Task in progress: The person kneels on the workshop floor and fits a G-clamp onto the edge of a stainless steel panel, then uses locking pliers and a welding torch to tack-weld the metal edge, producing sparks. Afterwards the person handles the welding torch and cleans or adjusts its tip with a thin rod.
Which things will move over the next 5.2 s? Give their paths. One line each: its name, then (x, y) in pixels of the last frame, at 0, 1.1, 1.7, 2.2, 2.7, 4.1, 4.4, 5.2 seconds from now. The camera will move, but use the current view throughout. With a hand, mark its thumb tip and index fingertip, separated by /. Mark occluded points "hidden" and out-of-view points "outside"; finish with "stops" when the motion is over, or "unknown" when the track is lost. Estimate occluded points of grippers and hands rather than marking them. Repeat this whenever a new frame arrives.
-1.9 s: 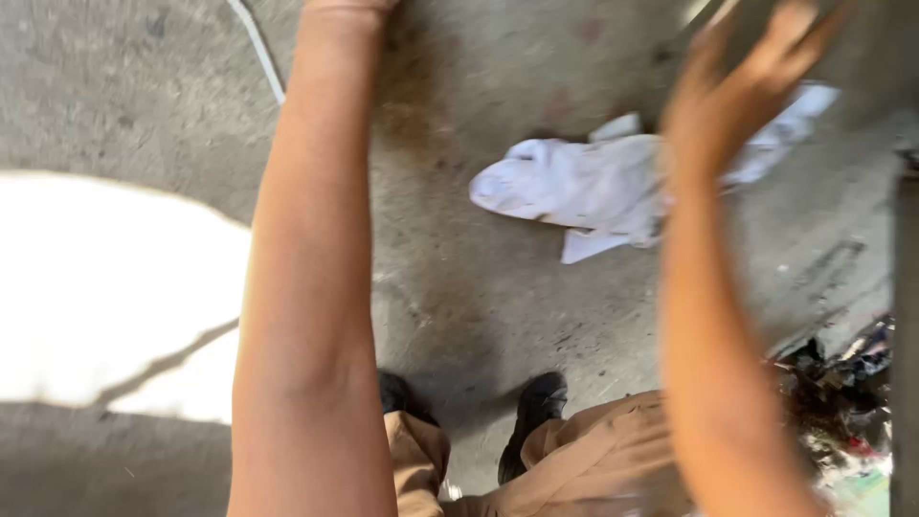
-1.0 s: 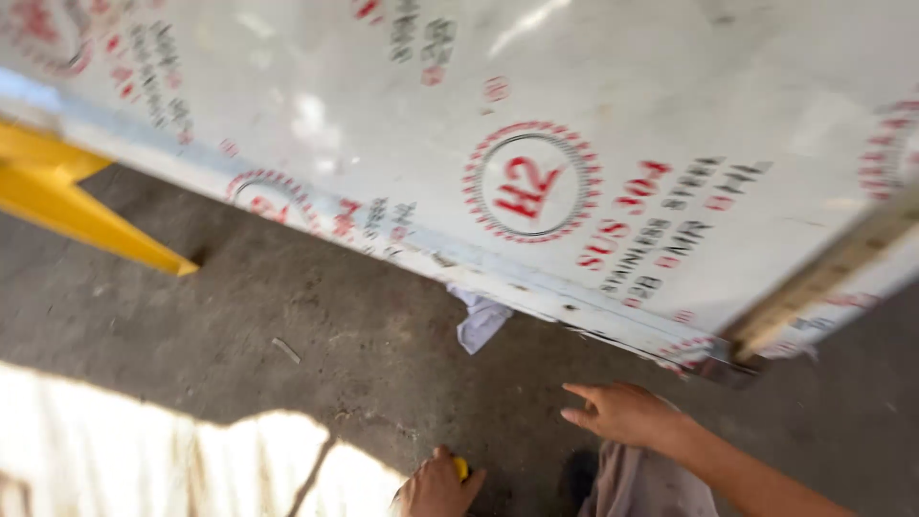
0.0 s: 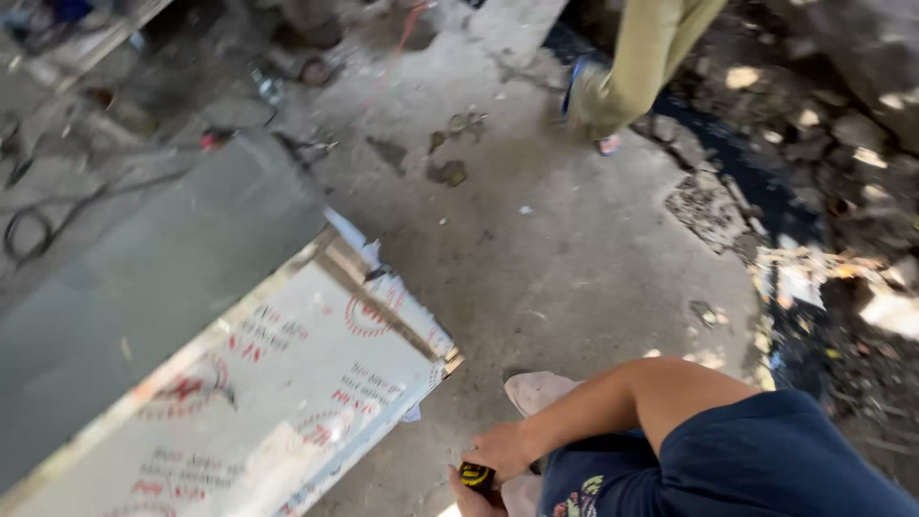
yellow and black tape measure: (475, 474) (472, 205) (325, 108) (275, 87) (230, 82) hidden hidden hidden
left hand: (452, 464)/(472, 448) (451, 209)/(466, 219) (309, 113)/(322, 118) (294, 88)/(292, 105) (220, 78)/(238, 95) (156, 130)/(180, 130) (140, 137)/(167, 135) outside
right hand: (497, 488)/(462, 457) (485, 212)/(473, 213) (391, 140)/(391, 145) (295, 70)/(305, 81) (249, 70)/(254, 76) (151, 106)/(158, 109) (89, 112)/(98, 117) (7, 112)/(24, 112)

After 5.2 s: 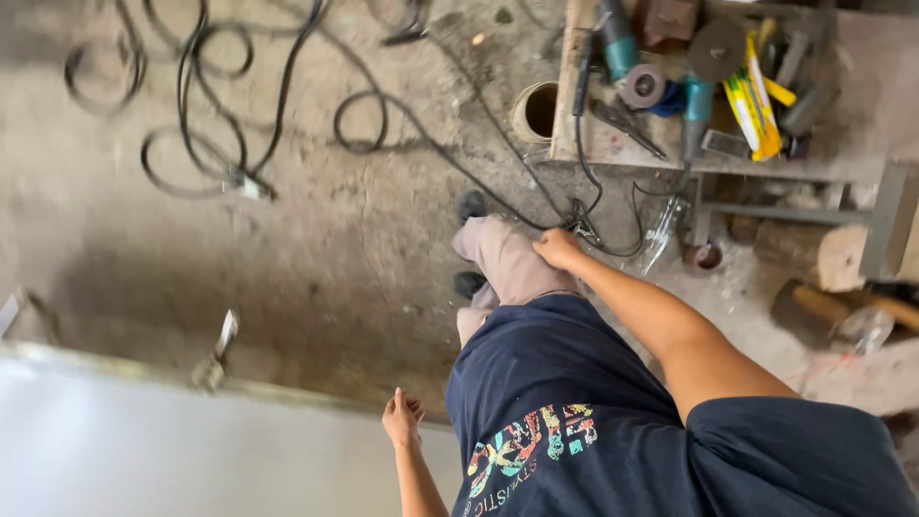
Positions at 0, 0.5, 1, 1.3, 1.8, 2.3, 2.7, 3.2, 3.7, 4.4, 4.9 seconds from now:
yellow and black tape measure: hidden (400, 224) (512, 99) stops
left hand: (398, 386)/(408, 390) (391, 209)/(389, 219) (471, 83)/(457, 88) (557, 61)/(544, 67) (518, 92)/(505, 88) (482, 66)/(471, 60) (472, 64)/(463, 59) (504, 105)/(499, 98) (539, 85)/(533, 78) (532, 141)/(529, 130) (550, 109)/(547, 101)
right hand: (530, 241)/(538, 242) (558, 225)/(555, 232) (508, 294)/(497, 293) (426, 277)/(415, 272) (418, 244)/(411, 238) (336, 221)/(332, 214) (323, 225)/(320, 219) (313, 234)/(313, 228) (388, 201)/(384, 194) (313, 95)/(315, 87) (331, 128)/(333, 123)

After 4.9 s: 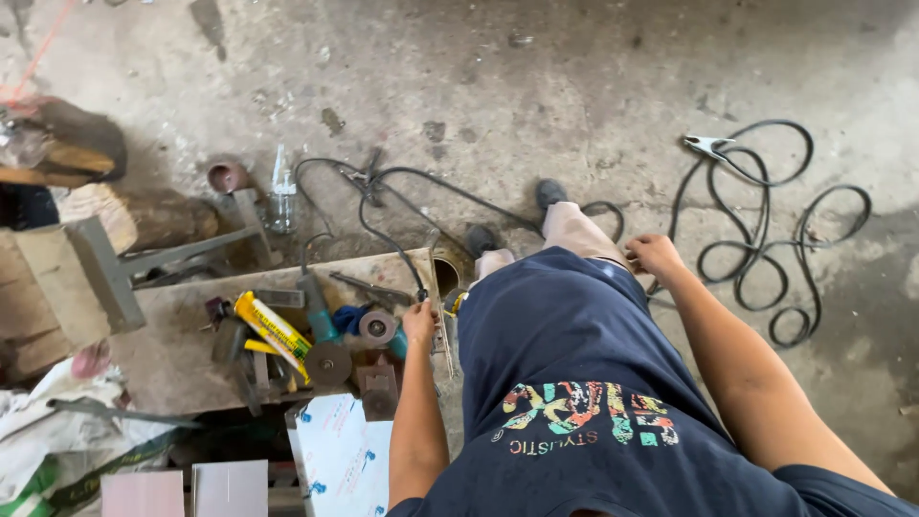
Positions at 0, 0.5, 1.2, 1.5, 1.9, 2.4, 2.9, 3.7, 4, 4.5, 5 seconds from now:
dark grey G-clamp: hidden hidden hidden hidden hidden hidden (255, 398) (255, 398) (239, 398) (245, 416) (399, 188)
left hand: (428, 298)/(431, 303) (430, 290)/(435, 297) (464, 236)/(463, 244) (465, 256)/(469, 265) (402, 297)/(406, 300) (339, 304)/(343, 311) (270, 315)/(267, 322) (277, 367)/(272, 367) (254, 386)/(245, 387) (235, 430)/(250, 430) (373, 188)/(367, 192)
right hand: (628, 242)/(625, 245) (626, 237)/(625, 242) (648, 197)/(645, 205) (671, 142)/(672, 149) (595, 133)/(596, 139) (534, 174)/(545, 177) (577, 163)/(589, 166) (563, 151)/(577, 152) (552, 146)/(567, 149) (511, 163)/(524, 168) (418, 140)/(422, 139)

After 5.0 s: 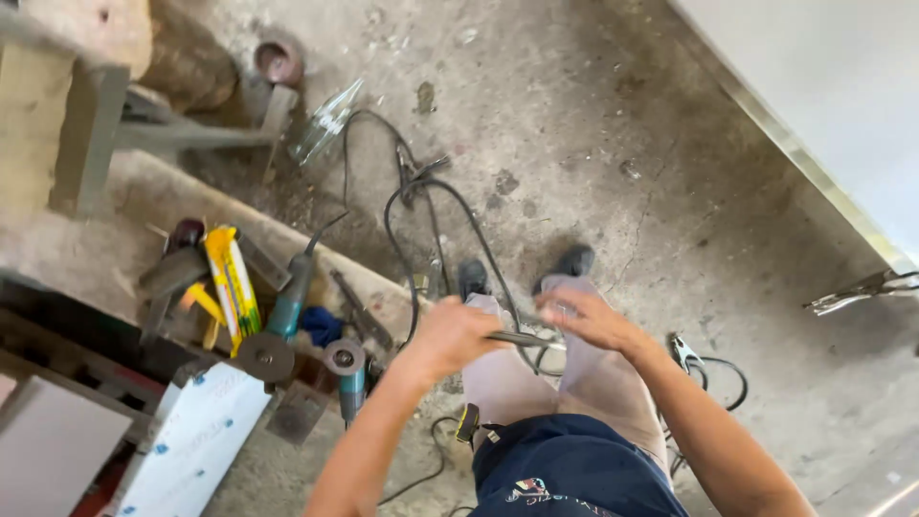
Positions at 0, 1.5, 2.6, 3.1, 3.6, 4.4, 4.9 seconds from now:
dark grey G-clamp: (514, 340) (633, 73) (651, 59) (622, 75) (628, 80) (641, 95) (663, 96)
left hand: (498, 338)/(485, 328) (650, 68)/(640, 75) (656, 60)/(650, 54) (643, 54)/(622, 64) (638, 50)/(630, 63) (641, 40)/(652, 33) (664, 45)/(667, 56)
right hand: (559, 299)/(555, 289) (642, 96)/(639, 90) (646, 44)/(658, 20) (678, 43)/(678, 25) (687, 53)/(680, 38) (661, 88)/(644, 106) (694, 96)/(662, 110)

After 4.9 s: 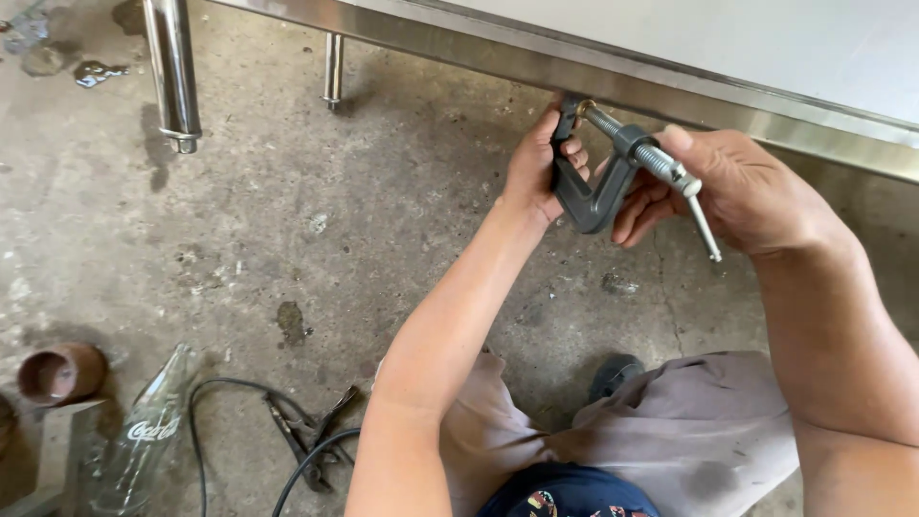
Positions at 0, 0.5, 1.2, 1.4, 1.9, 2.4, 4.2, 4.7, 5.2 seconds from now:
dark grey G-clamp: (603, 169) (621, 165) (619, 164) (624, 159) (622, 134) (619, 144) (658, 130) (643, 134) (637, 143)
left hand: (556, 99)/(571, 113) (566, 107)/(577, 99) (571, 104)/(589, 129) (572, 102)/(589, 107) (584, 83)/(592, 95) (592, 83)/(599, 104) (597, 79)/(597, 92) (596, 81)/(597, 94) (598, 84)/(595, 105)
right hand: (678, 135)/(621, 195) (751, 229)/(728, 196) (692, 203)/(771, 107) (668, 155)/(696, 75) (738, 115)/(687, 99) (760, 128)/(719, 90) (840, 122)/(867, 122) (705, 213)/(692, 139) (605, 95)/(651, 62)

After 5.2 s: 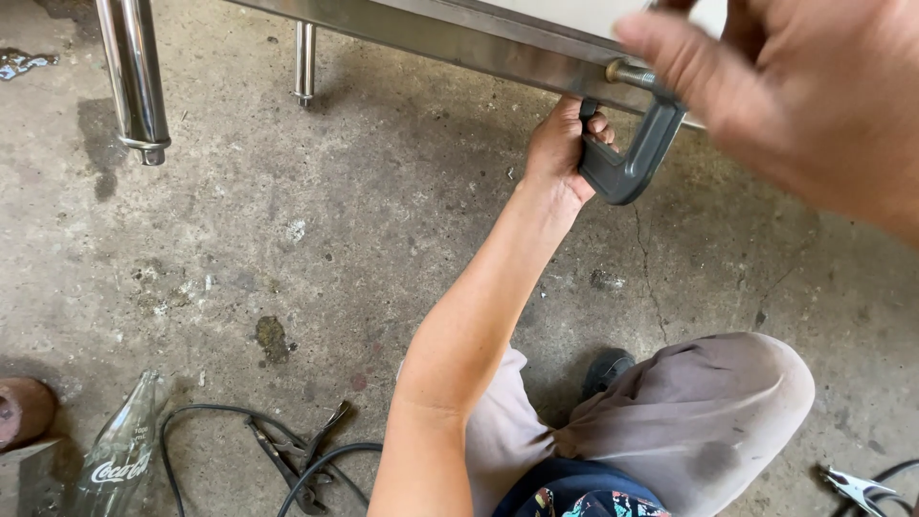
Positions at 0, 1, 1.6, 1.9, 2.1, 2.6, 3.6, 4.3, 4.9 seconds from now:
dark grey G-clamp: (643, 141) (628, 150) (643, 145) (645, 141) (641, 138) (635, 140) (633, 137) (621, 141) (598, 160)
left hand: (592, 78)/(589, 100) (583, 84)/(583, 107) (584, 85)/(585, 108) (541, 87)/(578, 97) (524, 85)/(562, 85) (561, 73)/(566, 95) (561, 71)/(557, 107) (564, 70)/(561, 93) (546, 71)/(536, 55)
right hand: (638, 96)/(683, 61) (707, 156)/(695, 50) (727, 187)/(716, 105) (732, 180)/(772, 85) (737, 161)/(761, 100) (724, 148)/(748, 87) (662, 218)/(699, 119) (654, 109)/(673, 94) (550, 302)/(575, 283)

